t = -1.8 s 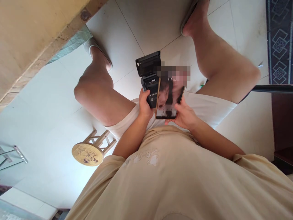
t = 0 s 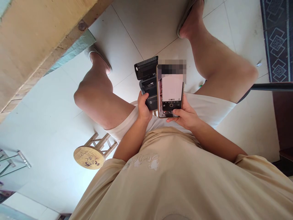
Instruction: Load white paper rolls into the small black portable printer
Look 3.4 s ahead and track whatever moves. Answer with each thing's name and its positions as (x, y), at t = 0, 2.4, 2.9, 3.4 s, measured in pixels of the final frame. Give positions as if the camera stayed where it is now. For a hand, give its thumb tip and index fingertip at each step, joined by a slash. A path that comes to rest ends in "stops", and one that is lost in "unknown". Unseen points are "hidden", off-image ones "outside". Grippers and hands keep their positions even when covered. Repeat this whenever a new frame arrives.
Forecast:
small black portable printer: (150, 92) (152, 98) stops
smartphone: (171, 91) hidden outside outside

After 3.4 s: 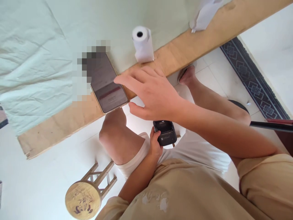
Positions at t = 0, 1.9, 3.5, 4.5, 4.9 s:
left hand: (161, 130)/(160, 126) (158, 132)/(158, 127) (157, 134)/(159, 127) stops
right hand: (132, 102)/(112, 89) (126, 78)/(108, 84) (124, 77)/(113, 80) (117, 73)/(109, 75) (121, 76)/(110, 77)

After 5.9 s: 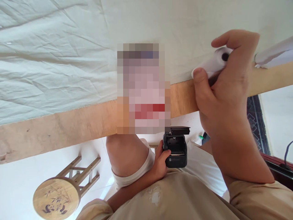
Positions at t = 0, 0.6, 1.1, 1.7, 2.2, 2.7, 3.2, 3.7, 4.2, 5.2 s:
small black portable printer: (178, 151) (181, 149) (196, 159) (210, 160) (206, 161) (216, 142) (200, 123) (197, 136) (197, 135) (199, 140)
thick white paper roll: (213, 64) (200, 148) (199, 151) (209, 165) (200, 175) (208, 157) (199, 139) (197, 152) (192, 136) (269, 120)
right hand: (199, 72)/(203, 48) (202, 149)/(198, 144) (207, 153)/(203, 157) (251, 166)/(253, 144) (216, 159)/(218, 136) (213, 140)/(210, 121) (203, 127)/(202, 111) (203, 138)/(199, 126) (206, 134)/(198, 135) (257, 132)/(247, 115)

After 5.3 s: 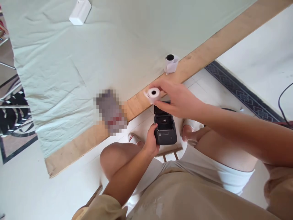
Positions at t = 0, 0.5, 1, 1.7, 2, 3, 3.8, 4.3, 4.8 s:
thick white paper roll: (153, 95) (144, 84) stops
thin white paper roll: (171, 64) (171, 64) (168, 91) (165, 121) (166, 124) (165, 140) (168, 131) (173, 128) (195, 89)
left hand: (158, 122)/(160, 125) (160, 122)/(161, 126) (160, 123)/(161, 126) (159, 120)/(158, 124) (168, 127)/(163, 124) (155, 122)/(161, 123) (158, 118)/(163, 123) (165, 119)/(166, 122) (163, 117)/(165, 123)
right hand: (156, 99)/(148, 91) (161, 65)/(163, 45) unknown

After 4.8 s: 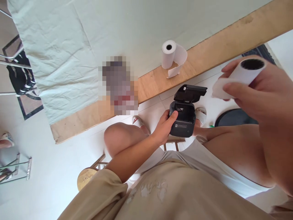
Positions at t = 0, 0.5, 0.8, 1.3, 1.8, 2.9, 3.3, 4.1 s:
thick white paper roll: (168, 54) (168, 54) (168, 54) (182, 63) (190, 114) (184, 119) (185, 130) (182, 133)
thin white paper roll: (243, 75) (209, 33) (210, 34) (213, 36) stops
left hand: (181, 106)/(178, 113) (180, 108)/(177, 114) (180, 109)/(177, 115) (177, 109)/(175, 115) (177, 109)/(175, 115) (186, 125)/(177, 112) (189, 129)/(178, 112) (177, 107)/(178, 115)
right hand: (223, 81)/(218, 78) (202, 48)/(209, 21) (173, 52)/(176, 26) (174, 74)/(182, 40) (187, 115)/(182, 105) (214, 92)/(209, 82) (208, 98)/(200, 100) (186, 127)/(179, 107)

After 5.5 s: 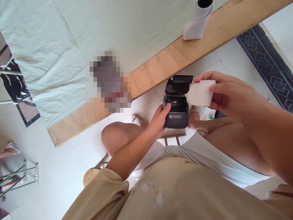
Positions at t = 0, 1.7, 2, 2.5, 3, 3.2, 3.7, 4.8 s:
small black portable printer: (176, 111) (173, 115) (173, 116) (174, 113) (177, 111) (177, 112) (170, 114) (178, 110)
thick white paper roll: (201, 94) (153, 51) stops
thin white paper roll: (201, 17) (202, 78) (178, 105) (176, 109) (179, 115) (179, 123) (171, 126) (180, 114)
left hand: (174, 99)/(172, 107) (171, 105)/(169, 110) (171, 104)/(169, 109) (172, 106)/(170, 108) (179, 119)/(171, 109) (178, 121)/(171, 109) (161, 105)/(166, 108) (175, 102)/(172, 108)
right hand: (202, 91)/(191, 85) (192, 82)/(187, 59) (179, 105)/(173, 100) (178, 110)/(177, 114) (193, 87)/(193, 84) (189, 86)/(186, 90) (170, 113)/(168, 99) (182, 106)/(184, 109)

